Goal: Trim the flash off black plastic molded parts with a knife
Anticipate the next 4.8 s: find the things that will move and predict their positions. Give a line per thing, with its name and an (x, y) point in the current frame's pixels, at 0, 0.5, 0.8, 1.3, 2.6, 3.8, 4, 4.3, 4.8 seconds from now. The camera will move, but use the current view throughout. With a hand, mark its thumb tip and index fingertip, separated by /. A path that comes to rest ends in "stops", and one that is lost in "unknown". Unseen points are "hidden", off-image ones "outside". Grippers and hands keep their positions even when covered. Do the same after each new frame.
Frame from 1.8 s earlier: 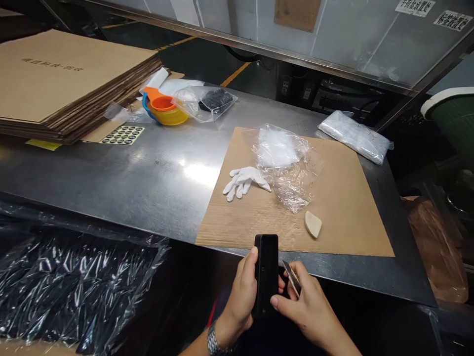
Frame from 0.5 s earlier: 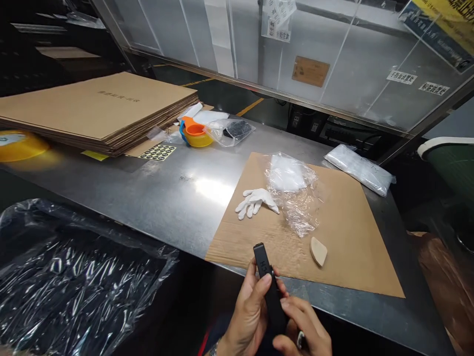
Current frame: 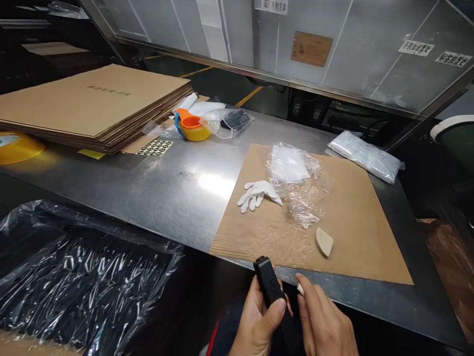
black plastic molded part: (274, 297) (274, 297) (275, 296) (275, 295) (276, 298) (275, 299) (276, 298) (278, 300) (286, 310)
metal utility knife: (301, 291) (291, 295) (292, 294) (291, 293) (293, 290) (292, 280) (298, 276) (304, 282) (307, 275)
left hand: (284, 300)/(275, 269) (285, 301)/(277, 272) (285, 300)/(275, 272) (286, 299)/(276, 272) (283, 300)/(277, 276) (284, 303)/(278, 279) (284, 303)/(278, 279) (286, 305)/(283, 281) (294, 321)/(294, 286)
right hand: (300, 301)/(295, 276) (294, 304)/(290, 290) (293, 302)/(291, 287) (295, 300)/(291, 287) (296, 298)/(292, 286) (297, 285)/(292, 279) (304, 281)/(296, 285) (294, 284)/(286, 280) (291, 278)/(282, 280)

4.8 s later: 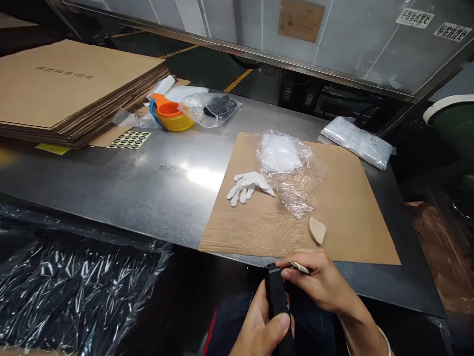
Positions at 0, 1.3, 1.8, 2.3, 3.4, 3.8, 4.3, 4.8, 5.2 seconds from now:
black plastic molded part: (278, 304) (285, 308) (284, 309) (280, 304) (284, 276) (271, 275) (266, 277) stops
metal utility knife: (299, 267) (311, 271) (310, 272) (313, 255) (321, 247) (300, 240) (292, 239) stops
left hand: (286, 314)/(286, 277) (290, 314)/(291, 283) (290, 316)/(292, 290) (290, 312)/(288, 282) (262, 286)/(285, 285) (258, 295)/(278, 286) (262, 317)/(265, 271) (263, 328)/(266, 288) (258, 323)/(260, 300)
right hand: (282, 271)/(274, 274) (289, 281)/(280, 271) (289, 282)/(281, 273) (298, 252)/(302, 275) (314, 251)/(297, 250) (292, 238)/(280, 247) (283, 240)/(275, 249) (282, 244)/(273, 252) (283, 245)/(274, 253)

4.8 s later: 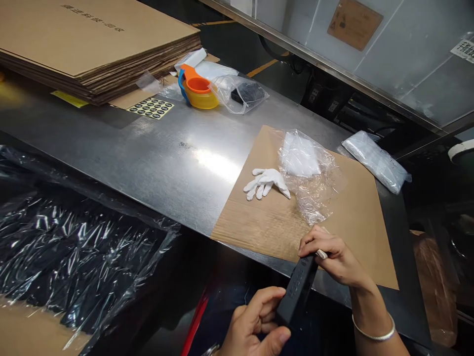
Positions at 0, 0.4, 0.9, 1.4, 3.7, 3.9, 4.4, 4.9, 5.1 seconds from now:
black plastic molded part: (298, 290) (298, 290) (297, 288) (298, 287) hidden (296, 239) stops
metal utility knife: (321, 254) (322, 255) (323, 254) (322, 254) (357, 243) stops
small clear plastic bag: hidden hidden hidden hidden (317, 191) (330, 187) (340, 195) (316, 213) (310, 211)
left hand: (284, 336)/(285, 293) (281, 330)/(279, 305) (282, 329)/(270, 322) (283, 331)/(284, 296) (326, 202)/(323, 197) (336, 176)/(329, 165) (338, 187)/(336, 185) (305, 207)/(300, 221) (299, 216)/(303, 207)
right hand: (311, 254)/(298, 260) (312, 256)/(299, 261) (313, 255)/(299, 259) (313, 255)/(299, 259) (318, 169)/(315, 168) (339, 177)/(331, 184) (345, 199)/(343, 209) (327, 216)/(333, 225) (314, 222)/(313, 229)

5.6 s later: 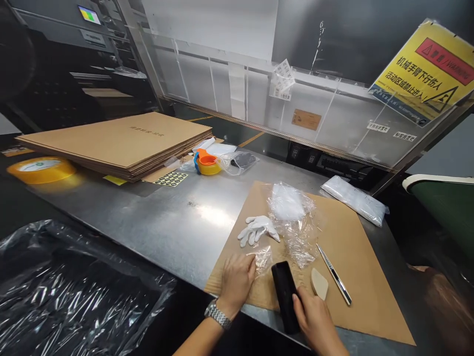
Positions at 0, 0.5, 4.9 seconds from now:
black plastic molded part: (286, 295) (275, 303) hidden
left hand: (254, 261)/(259, 261) (262, 285)/(269, 279) (306, 272)/(304, 261)
right hand: (292, 297)/(291, 309) (282, 296)/(281, 301) (318, 276)/(316, 260)

